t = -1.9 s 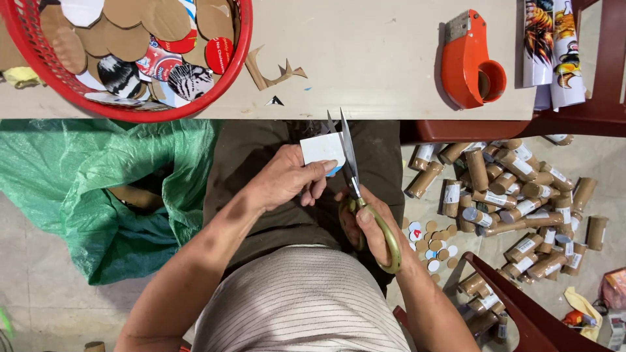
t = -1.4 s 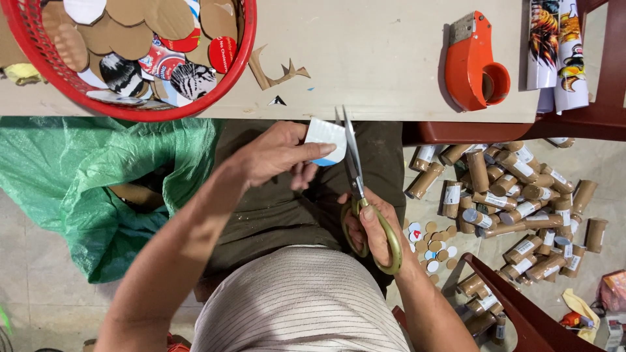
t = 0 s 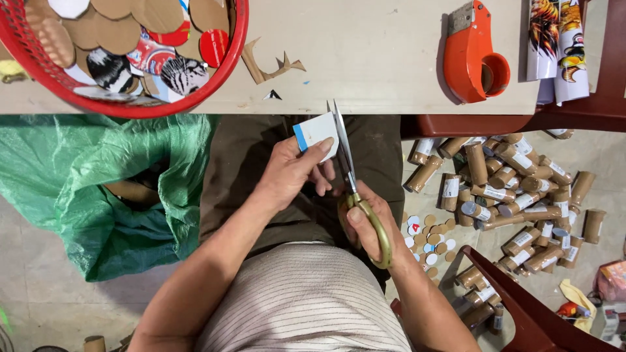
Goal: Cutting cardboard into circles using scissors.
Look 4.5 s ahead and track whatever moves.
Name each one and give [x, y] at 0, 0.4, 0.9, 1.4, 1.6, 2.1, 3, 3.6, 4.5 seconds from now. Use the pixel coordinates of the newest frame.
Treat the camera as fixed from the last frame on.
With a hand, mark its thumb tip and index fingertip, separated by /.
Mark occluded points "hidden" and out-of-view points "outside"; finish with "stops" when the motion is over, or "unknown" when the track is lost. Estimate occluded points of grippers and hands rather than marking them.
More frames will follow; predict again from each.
scissors with olive-gold handles: [350, 184] [355, 186] [355, 189] [358, 182] [358, 178] [355, 188] [358, 183] [360, 183] [419, 147]
white cardboard piece with blue edge: [317, 136] [325, 150] [321, 144] [331, 147] [331, 144] [320, 148] [327, 151] [326, 139] [16, 114]
left hand: [329, 147]/[333, 156] [334, 158]/[331, 170] [325, 155]/[319, 168] [340, 154]/[333, 169] [340, 152]/[332, 166] [326, 155]/[313, 166] [335, 151]/[330, 168] [331, 144]/[311, 153] outside/[13, 107]
right hand: [353, 214]/[344, 208] [366, 208]/[339, 200] [359, 213]/[339, 205] [367, 215]/[345, 181] [371, 205]/[341, 193] [365, 210]/[341, 204] [368, 211]/[340, 197] [363, 212]/[345, 195] [440, 170]/[396, 161]

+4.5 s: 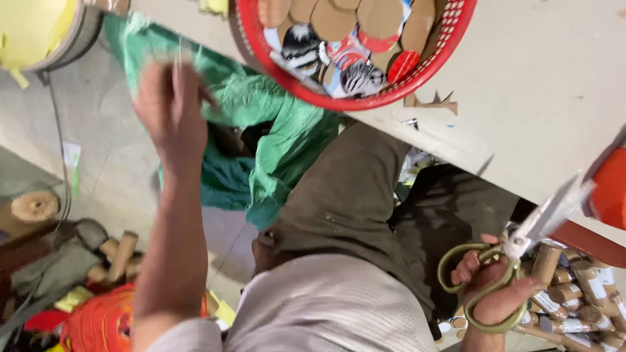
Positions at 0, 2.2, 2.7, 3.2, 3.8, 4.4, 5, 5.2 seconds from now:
scissors with olive-gold handles: [515, 244] [462, 351] [473, 327] [471, 313] [486, 272] [477, 262] [543, 311] [528, 294]
white cardboard piece with blue edge: [178, 74] [371, 2] stops
bunch of cardboard squares: hidden hidden hidden hidden hidden [113, 175] [473, 72] [451, 86]
right hand: [537, 279]/[480, 243] [453, 333]/[447, 323] [460, 324]/[451, 302] [475, 304]/[453, 295] [467, 286]/[466, 252] [457, 275]/[452, 233] [522, 325]/[515, 270] [511, 308]/[500, 260]

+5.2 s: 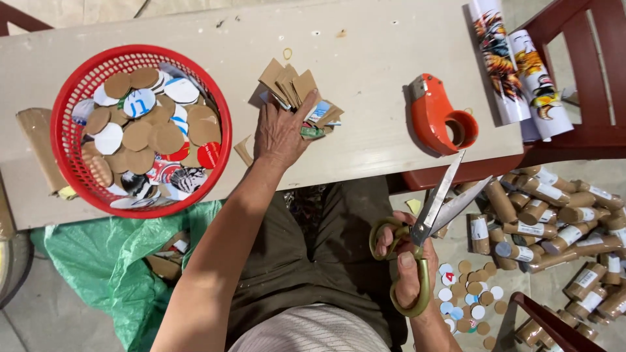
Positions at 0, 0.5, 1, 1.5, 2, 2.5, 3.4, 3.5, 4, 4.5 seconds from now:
scissors with olive-gold handles: [420, 232] [393, 227] [389, 230] [392, 230] [333, 240] [329, 247] [327, 257] [328, 256] stops
bunch of cardboard squares: [301, 98] [297, 110] [291, 114] stops
white, blue and brown cardboard piece: hidden [304, 83] [304, 83] [305, 63] [300, 201] [299, 213] [299, 229] [298, 228] [295, 222] [304, 227]
left hand: [320, 137]/[313, 93] [312, 153]/[297, 91] [306, 100]/[290, 59] [312, 83]/[294, 56] [299, 211]/[309, 204] [299, 221]/[308, 218] [299, 227]/[306, 226] [298, 226]/[305, 226] [302, 232]/[306, 238] [311, 235]/[308, 247]
right hand: [402, 253]/[395, 213] [377, 246]/[374, 212] [374, 242]/[370, 212] [374, 244]/[372, 214] [320, 285]/[324, 247] [326, 280]/[327, 261] [325, 284]/[323, 262] [327, 280]/[323, 267] [327, 279]/[325, 272] [335, 282]/[328, 269]

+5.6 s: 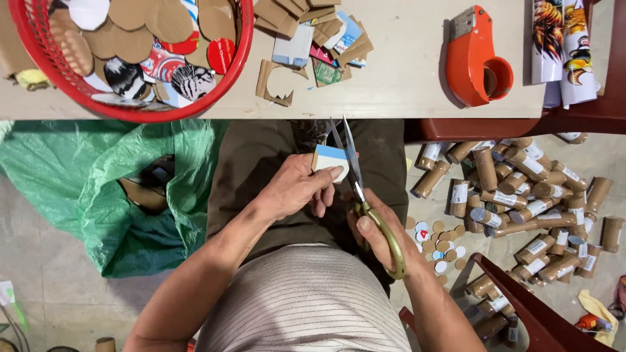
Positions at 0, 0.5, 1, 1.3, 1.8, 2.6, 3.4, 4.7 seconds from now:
scissors with olive-gold handles: [359, 195] [361, 197] [363, 190] [357, 191] [358, 196] [366, 193] [381, 186] [368, 183]
white, blue and brown cardboard piece: [331, 163] [328, 158] [315, 148] [327, 160] [326, 163] [161, 4] [156, 12] [156, 12]
brown cardboard piece with pale blue back: [292, 46] [292, 46] [292, 46] [292, 46] [292, 46] [292, 46] [300, 29] [331, 134]
left hand: [338, 168]/[353, 165] [331, 165]/[322, 180] [322, 164]/[324, 159] [328, 163]/[328, 180] [326, 165]/[322, 182] [163, 33]/[151, 22] [301, 58]/[296, 48] [319, 137]/[322, 122]
right hand: [363, 222]/[351, 211] [367, 222]/[348, 214] [366, 224]/[351, 201] [360, 225]/[344, 199] [360, 218]/[345, 211] [368, 212]/[351, 207] [377, 201]/[361, 197] [367, 197]/[349, 197]

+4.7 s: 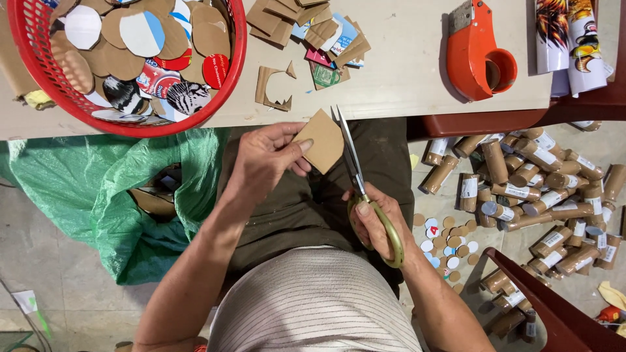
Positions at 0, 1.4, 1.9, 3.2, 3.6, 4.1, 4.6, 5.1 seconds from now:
brown cardboard piece with pale blue back: [320, 141] [316, 138] [321, 148] [326, 152] [324, 143] [326, 156] [322, 149] [321, 165]
left hand: [308, 145]/[311, 128] [314, 149]/[320, 152] [334, 159]/[334, 176] [329, 164]/[325, 182] [323, 150]/[332, 158] [329, 161]/[327, 177] [326, 150]/[335, 157] [325, 167]/[320, 183]
right hand: [358, 203]/[344, 202] [354, 209]/[339, 205] [357, 205]/[337, 195] [366, 207]/[344, 205] [357, 208]/[343, 206] [365, 207]/[345, 204] [351, 213]/[343, 201] [362, 217]/[342, 210]

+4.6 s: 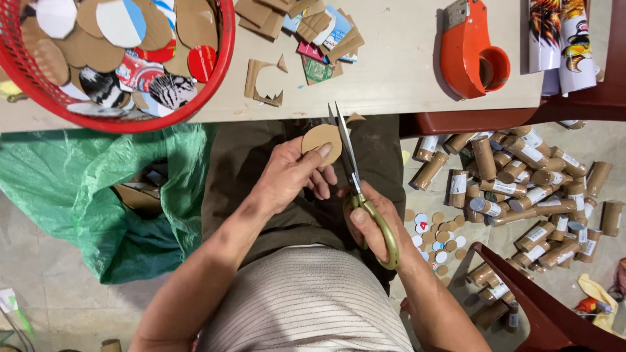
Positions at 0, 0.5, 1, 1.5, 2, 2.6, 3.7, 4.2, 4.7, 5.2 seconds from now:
scissors with olive-gold handles: [355, 186] [355, 192] [353, 198] [376, 187] [376, 179] [382, 175] [353, 185] [355, 186] [348, 188] [348, 192]
brown cardboard piece with pale blue back: [322, 145] [320, 161] [317, 173] [253, 119] [172, 51] stops
plain brown cardboard piece: hidden hidden hidden outside outside outside [324, 148] [313, 134] [318, 154] [312, 146]
left hand: [327, 146]/[335, 153] [325, 164]/[319, 180] [321, 179]/[312, 191] [207, 83]/[201, 72] [316, 2]/outside outside [321, 144]/[324, 138] [321, 140]/[318, 123] [323, 157]/[327, 154] [319, 152]/[314, 156]
right hand: [352, 211]/[342, 199] [363, 215]/[340, 208] [358, 227]/[340, 211] [381, 207]/[358, 201] [377, 196]/[356, 190] [379, 189]/[361, 183] [354, 204]/[337, 197] [355, 213]/[340, 196] [346, 221]/[334, 194] [343, 210]/[337, 207]

